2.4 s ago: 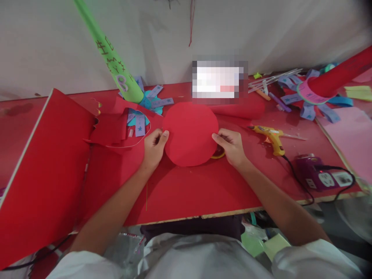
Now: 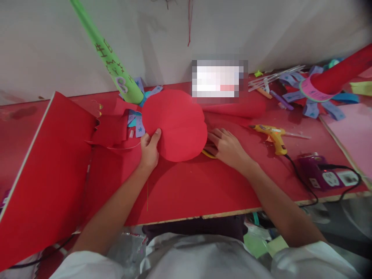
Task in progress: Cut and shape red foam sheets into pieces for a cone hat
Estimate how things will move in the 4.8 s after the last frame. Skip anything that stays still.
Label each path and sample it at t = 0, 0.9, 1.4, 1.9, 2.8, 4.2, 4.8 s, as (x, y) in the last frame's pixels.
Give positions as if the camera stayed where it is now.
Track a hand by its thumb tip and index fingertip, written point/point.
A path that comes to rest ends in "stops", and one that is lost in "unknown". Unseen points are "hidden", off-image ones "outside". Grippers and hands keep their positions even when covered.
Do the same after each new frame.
round red foam cutout: (175, 126) (174, 124) (163, 116) (153, 109) (156, 111) hidden (160, 113)
scissors with yellow and red handles: (208, 150) (214, 137) (216, 135) (217, 134) (211, 137) (213, 136) (214, 136)
left hand: (160, 129)/(159, 128) (158, 131)/(157, 128) (148, 126)/(150, 124) (139, 124)/(141, 120) (141, 125)/(144, 120) unknown
right hand: (205, 145)/(202, 137) (202, 144)/(213, 139) (221, 145)/(209, 147) (218, 145)/(209, 145) (207, 148)/(211, 150) (209, 145)/(213, 151) (215, 149)/(210, 147)

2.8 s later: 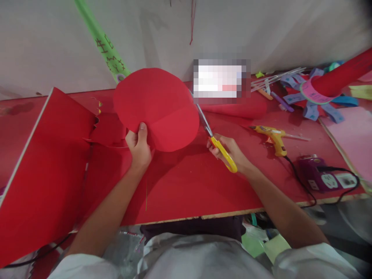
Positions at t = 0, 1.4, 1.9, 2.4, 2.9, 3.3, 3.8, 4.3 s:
round red foam cutout: (157, 109) hidden (160, 112) (160, 112) (165, 114) (166, 115) (164, 114) (168, 115)
right hand: (208, 148)/(211, 150) (210, 145)/(214, 151) (216, 149)/(210, 147) (211, 150)/(210, 150) stops

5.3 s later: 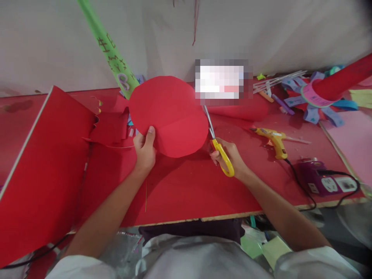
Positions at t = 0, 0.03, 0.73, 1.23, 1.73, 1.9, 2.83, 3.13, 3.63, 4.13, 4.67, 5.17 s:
round red foam cutout: (169, 116) (169, 116) (164, 114) (167, 118) (178, 126) (180, 125) (188, 129) (195, 149) (191, 135) (190, 146) (189, 151) (188, 149)
scissors with yellow and red handles: (214, 140) (214, 140) (213, 141) (217, 139) (228, 134) (228, 134) (231, 131) (236, 131) (232, 134) (223, 137) (215, 131) (210, 134)
left hand: (152, 128)/(155, 125) (151, 128)/(155, 125) (145, 124)/(148, 125) (148, 126)/(151, 123) (159, 129)/(162, 130) (161, 129)/(165, 130) (173, 134)/(174, 131) (183, 157)/(181, 149) (186, 149)/(175, 160) (169, 132)/(169, 135) (170, 138)/(171, 134) (171, 133)/(169, 137)
right hand: (211, 150)/(213, 155) (211, 150)/(213, 155) (206, 149)/(212, 155) (215, 152)/(211, 151) (210, 144)/(215, 149) (209, 142)/(215, 148) (209, 140)/(217, 142) (212, 140)/(222, 142) (209, 144)/(219, 145) (207, 148)/(215, 147) (209, 138)/(220, 137) (207, 141)/(213, 137)

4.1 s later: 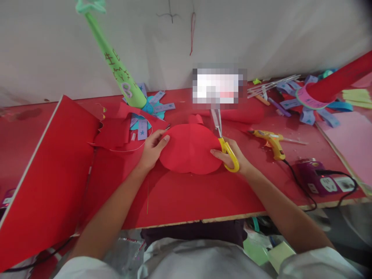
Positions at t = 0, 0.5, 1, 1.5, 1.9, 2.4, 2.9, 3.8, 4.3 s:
round red foam cutout: (190, 149) (190, 153) (188, 152) (194, 158) (187, 163) (188, 172) (191, 165) (189, 160) (200, 159)
scissors with yellow and red handles: (221, 139) (213, 134) (209, 137) (210, 136) (206, 140) (209, 140) (205, 136) stops
left hand: (170, 135)/(170, 138) (171, 141)/(171, 138) (171, 137)/(170, 140) (176, 146)/(177, 132) (171, 144)/(175, 141) (178, 153)/(173, 154) (176, 147)/(175, 147) (170, 136)/(174, 137) (182, 158)/(195, 156)
right hand: (206, 150)/(214, 149) (208, 141)/(219, 139) (206, 143)/(212, 139) (206, 144)/(213, 139) (209, 145)/(214, 139) (216, 145)/(215, 136) (223, 133)/(217, 131) (204, 154)/(198, 156) (211, 146)/(202, 144)

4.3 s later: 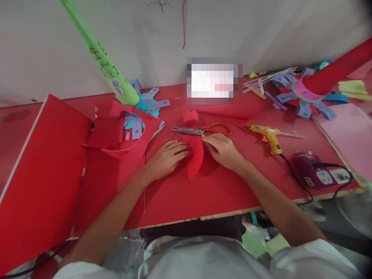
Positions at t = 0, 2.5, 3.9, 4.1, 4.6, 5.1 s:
round red foam cutout: (196, 157) (193, 163) (193, 168) (193, 168) (193, 168) (190, 164)
plain long red foam cone: (230, 110) (238, 94) (199, 129) stops
left hand: (178, 156)/(192, 155) (173, 143)/(176, 150) (191, 161)/(186, 128) (172, 140)/(170, 123) (171, 140)/(167, 145) (174, 143)/(177, 141)
right hand: (207, 143)/(198, 142) (219, 119)/(217, 94) (192, 155)/(190, 136) stops

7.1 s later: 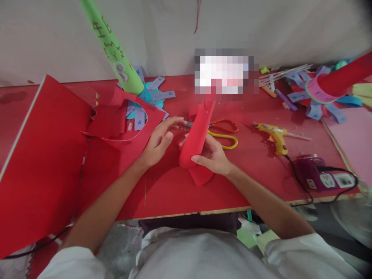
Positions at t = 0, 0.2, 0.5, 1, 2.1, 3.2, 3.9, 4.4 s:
plain long red foam cone: (199, 130) (188, 130) (180, 129) (174, 125) (180, 127) (181, 123) (182, 128) (180, 128)
left hand: (172, 133)/(184, 120) (183, 159)/(193, 125) (193, 160)/(198, 140) (187, 156)/(193, 137) (190, 158)/(195, 142) (195, 166)/(196, 141) (193, 163)/(193, 139) (193, 159)/(194, 142)
right hand: (190, 160)/(186, 137) (186, 163)/(182, 141) (187, 161)/(180, 139) (192, 141)/(189, 142) (197, 147)/(189, 148) (187, 165)/(181, 134) (203, 145)/(192, 132) (208, 135)/(200, 131)

